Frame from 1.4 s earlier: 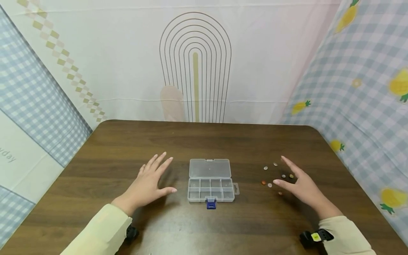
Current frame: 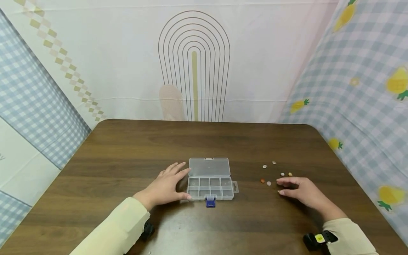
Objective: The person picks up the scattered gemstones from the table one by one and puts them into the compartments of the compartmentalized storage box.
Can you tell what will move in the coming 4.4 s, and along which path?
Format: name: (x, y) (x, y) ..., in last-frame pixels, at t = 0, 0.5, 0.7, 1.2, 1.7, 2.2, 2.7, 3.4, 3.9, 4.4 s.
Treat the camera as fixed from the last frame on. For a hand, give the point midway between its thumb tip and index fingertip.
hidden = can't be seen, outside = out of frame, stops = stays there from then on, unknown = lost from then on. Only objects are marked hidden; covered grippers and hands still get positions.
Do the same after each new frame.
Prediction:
right hand: (277, 186) (277, 190) (278, 191) (278, 190) (270, 183) (261, 177) (253, 176) (241, 177) (234, 179) (230, 181)

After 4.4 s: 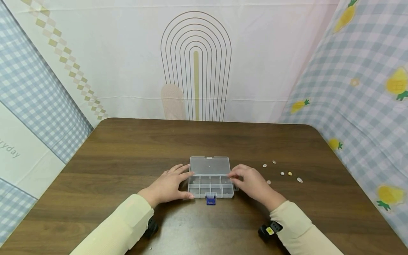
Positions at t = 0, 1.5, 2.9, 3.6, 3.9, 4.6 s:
right hand: (230, 179) (255, 166) (296, 164) (296, 176) (297, 178) (298, 179)

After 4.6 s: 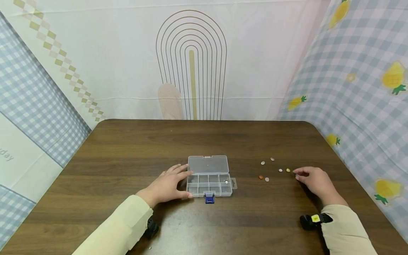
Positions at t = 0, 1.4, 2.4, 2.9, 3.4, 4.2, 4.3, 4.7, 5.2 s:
right hand: (296, 175) (261, 167) (234, 171) (225, 174) (219, 176) (215, 179) (214, 179) (212, 176) (215, 173)

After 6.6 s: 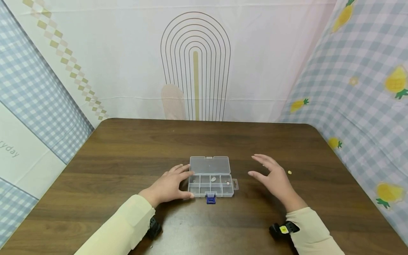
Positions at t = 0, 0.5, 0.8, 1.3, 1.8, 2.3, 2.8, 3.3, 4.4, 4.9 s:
right hand: (252, 164) (263, 164) (266, 166) (267, 172) (266, 176) (267, 178) (267, 180) (267, 180) (265, 178) (260, 172)

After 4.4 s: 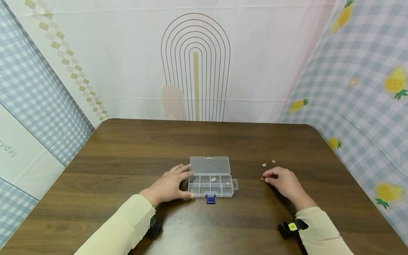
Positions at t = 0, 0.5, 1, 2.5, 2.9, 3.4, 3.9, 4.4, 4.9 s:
right hand: (265, 178) (260, 172) (253, 171) (222, 170) (215, 173) (209, 176) (207, 177) (206, 178) (205, 180)

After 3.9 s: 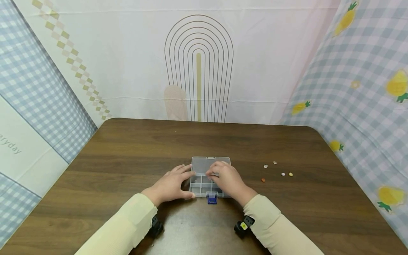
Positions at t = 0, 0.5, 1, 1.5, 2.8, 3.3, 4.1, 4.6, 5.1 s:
right hand: (209, 177) (207, 178) (206, 180) (205, 178) (219, 175) (233, 170) (254, 165) (263, 168) (264, 173)

